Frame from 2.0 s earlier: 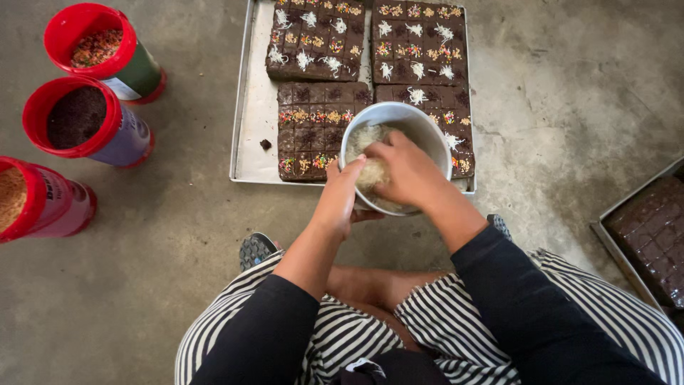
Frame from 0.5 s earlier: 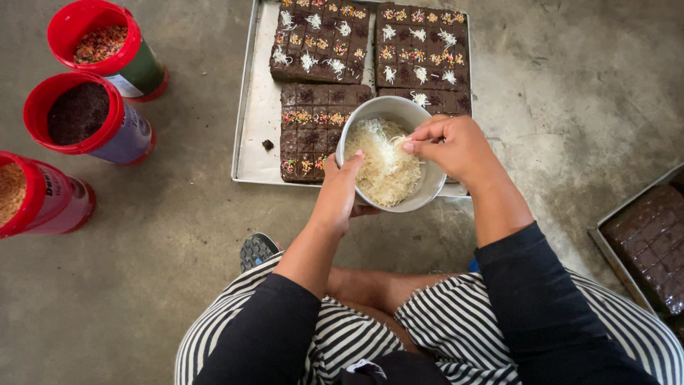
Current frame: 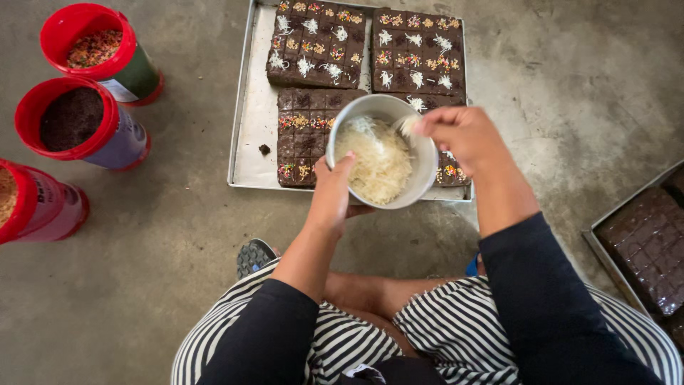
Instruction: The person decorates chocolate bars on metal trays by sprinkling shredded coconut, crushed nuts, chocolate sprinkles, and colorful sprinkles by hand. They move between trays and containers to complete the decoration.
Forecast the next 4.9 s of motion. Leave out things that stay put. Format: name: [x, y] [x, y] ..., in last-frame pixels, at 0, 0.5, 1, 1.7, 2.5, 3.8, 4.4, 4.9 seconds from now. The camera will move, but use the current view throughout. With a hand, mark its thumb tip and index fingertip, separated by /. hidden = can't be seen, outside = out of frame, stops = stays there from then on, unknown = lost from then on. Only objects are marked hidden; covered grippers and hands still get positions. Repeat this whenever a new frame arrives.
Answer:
white tub of shredded coconut: [382, 152] [342, 135] [342, 142] [333, 135] [364, 143] [307, 109] stops
left hand: [350, 153]/[339, 153] [312, 148]/[302, 146] [308, 153]/[305, 152] [299, 150]/[293, 145] [341, 145]/[329, 142] [278, 133]/[271, 131] [278, 131]/[270, 131] [283, 130]/[272, 133]
right hand: [420, 129]/[419, 125] [460, 90]/[463, 93] [448, 115]/[453, 118] [462, 124]/[446, 118] [356, 149]/[359, 138] [402, 104]/[408, 108] [415, 121]/[399, 116] [409, 89]/[402, 69]

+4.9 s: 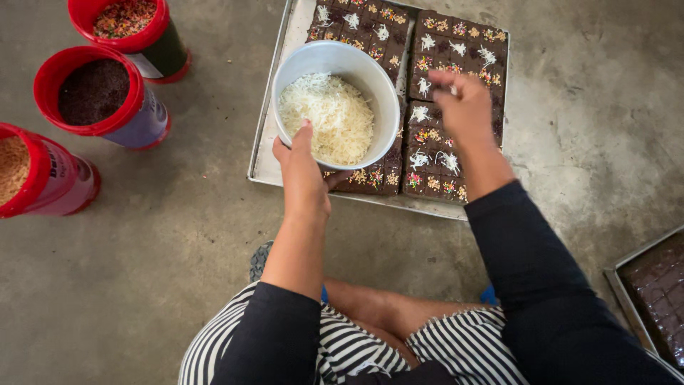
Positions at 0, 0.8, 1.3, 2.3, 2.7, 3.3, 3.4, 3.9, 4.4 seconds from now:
white tub of shredded coconut: [336, 106] [320, 81] [291, 87] [369, 137] [372, 145] [361, 133] [341, 120] [304, 106] [305, 105]
metal tray with four decorated chocolate slabs: [388, 99] [388, 91] [387, 83] [401, 104] stops
left hand: [305, 125]/[292, 125] [290, 101]/[278, 100] [261, 107]/[263, 103] [340, 140]/[323, 132] [346, 150]/[325, 141] [332, 140]/[309, 136] [311, 130]/[295, 126] [276, 121]/[261, 121] [277, 122]/[262, 121]
right hand: [436, 95]/[432, 74] [383, 190]/[389, 188] [382, 180]/[383, 178] [397, 142]/[397, 126] [363, 168]/[367, 160] [415, 121]/[414, 115] [427, 115]/[427, 110] [400, 147]/[402, 143] [408, 149]/[402, 148]

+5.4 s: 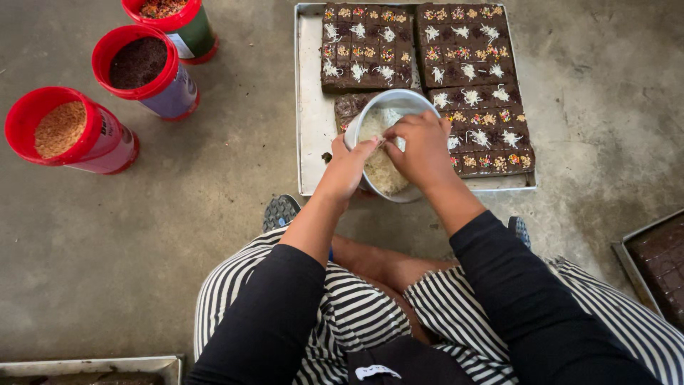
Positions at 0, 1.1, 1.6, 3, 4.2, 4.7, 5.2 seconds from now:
white tub of shredded coconut: [393, 144] [316, 86] [318, 84] [386, 131] [296, 84] [301, 81] [304, 84]
left hand: [373, 138]/[352, 135] [295, 107]/[274, 112] [296, 105]/[278, 110] [367, 129]/[345, 124] [285, 96]/[259, 113] [290, 96]/[261, 112] [294, 99]/[265, 113]
right hand: [385, 146]/[387, 138] [393, 147]/[401, 146] [397, 148]/[397, 147] [387, 141]/[391, 132] [377, 150]/[380, 147] [386, 150]/[375, 148] [389, 153]/[371, 153]

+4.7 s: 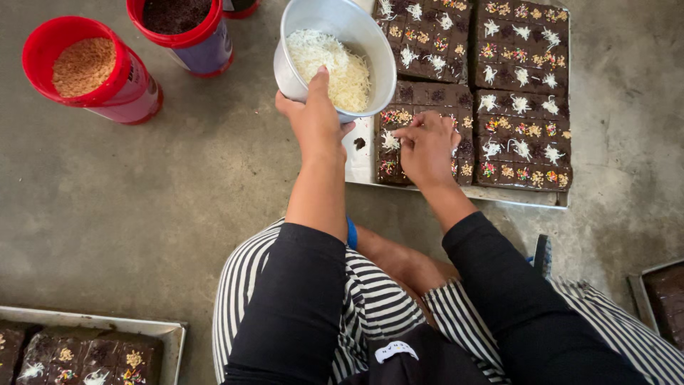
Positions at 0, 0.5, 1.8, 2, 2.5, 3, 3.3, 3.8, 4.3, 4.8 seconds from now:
white tub of shredded coconut: [336, 56] [337, 60] [400, 97] [348, 61] [327, 56] [335, 56] [349, 66] [391, 86] [383, 81] [346, 66]
left hand: [322, 71]/[286, 82] [325, 75]/[289, 84] [388, 100]/[354, 95] [343, 76]/[298, 85] [323, 71]/[281, 90] [330, 72]/[288, 90] [349, 80]/[303, 90] [381, 91]/[350, 90] [369, 89]/[333, 90] [337, 81]/[299, 90]
right hand: [405, 143]/[395, 139] [408, 146]/[390, 143] [438, 96]/[437, 92] [445, 68]/[445, 65] [407, 95]/[412, 97] [412, 99]/[405, 97] [427, 71]/[421, 61] [406, 98]/[410, 91] [439, 64]/[439, 62] [434, 92]/[434, 93]

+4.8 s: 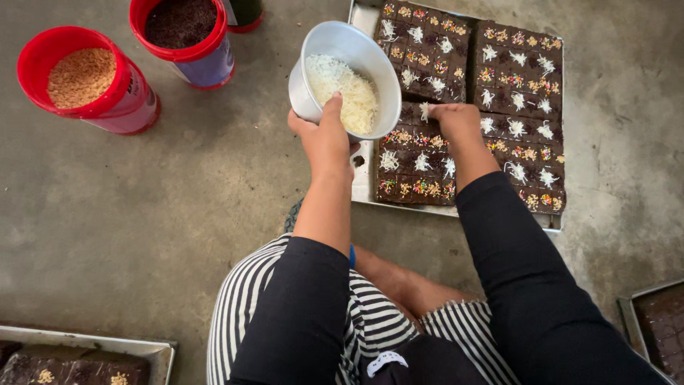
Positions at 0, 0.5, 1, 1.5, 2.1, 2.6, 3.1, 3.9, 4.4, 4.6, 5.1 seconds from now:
white tub of shredded coconut: [345, 81] [346, 80] [390, 107] [390, 113] [374, 106] [357, 97] [357, 97] [386, 102] [438, 118] [433, 132] [430, 133]
left hand: [336, 96]/[297, 102] [335, 96]/[297, 104] [376, 109]/[346, 103] [378, 114]/[345, 109] [363, 112]/[330, 108] [346, 108]/[309, 109] [345, 110]/[309, 109] [365, 106]/[340, 107] [401, 103]/[408, 111] [357, 115]/[363, 110] [128, 247]/[93, 242]
right hand: [429, 108]/[429, 108] [431, 118]/[422, 113] [420, 113]/[420, 101] [412, 125]/[418, 117] [458, 94]/[460, 91] [448, 124]/[449, 122] [453, 131]/[444, 124] [452, 93]/[458, 90] [475, 125]/[482, 103] [483, 140]/[476, 119] [476, 152]/[465, 136]

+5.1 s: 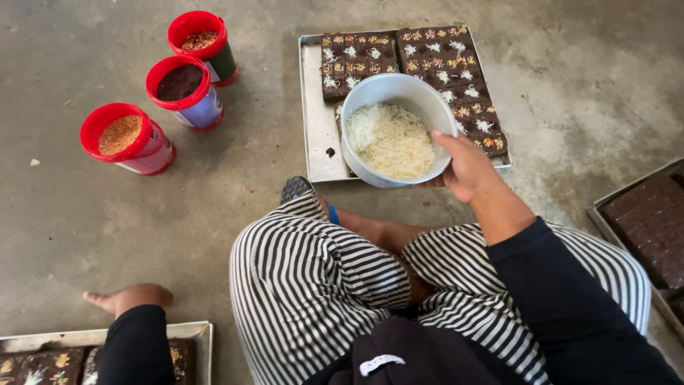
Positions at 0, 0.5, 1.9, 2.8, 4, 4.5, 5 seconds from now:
white tub of shredded coconut: [398, 130] [415, 128] [420, 124] [233, 154] [213, 166] stops
metal tray with four decorated chocolate slabs: [397, 102] [397, 102] [397, 102] [397, 102] [393, 114] [390, 122] [401, 120]
metal tray of decorated chocolate bars: [105, 359] [114, 371] hidden hidden hidden hidden hidden
left hand: [166, 297]/[136, 300] [150, 325]/[128, 339] [352, 112]/[361, 122] [214, 167]/[198, 175] [294, 156]/[280, 169] [290, 165]/[274, 174] [283, 148]/[287, 162]
right hand: [438, 134]/[429, 126] [456, 133]/[443, 127] [461, 127]/[448, 122] [452, 123]/[436, 119] [516, 117]/[503, 115] [508, 147]/[493, 160] [536, 138]/[509, 156]

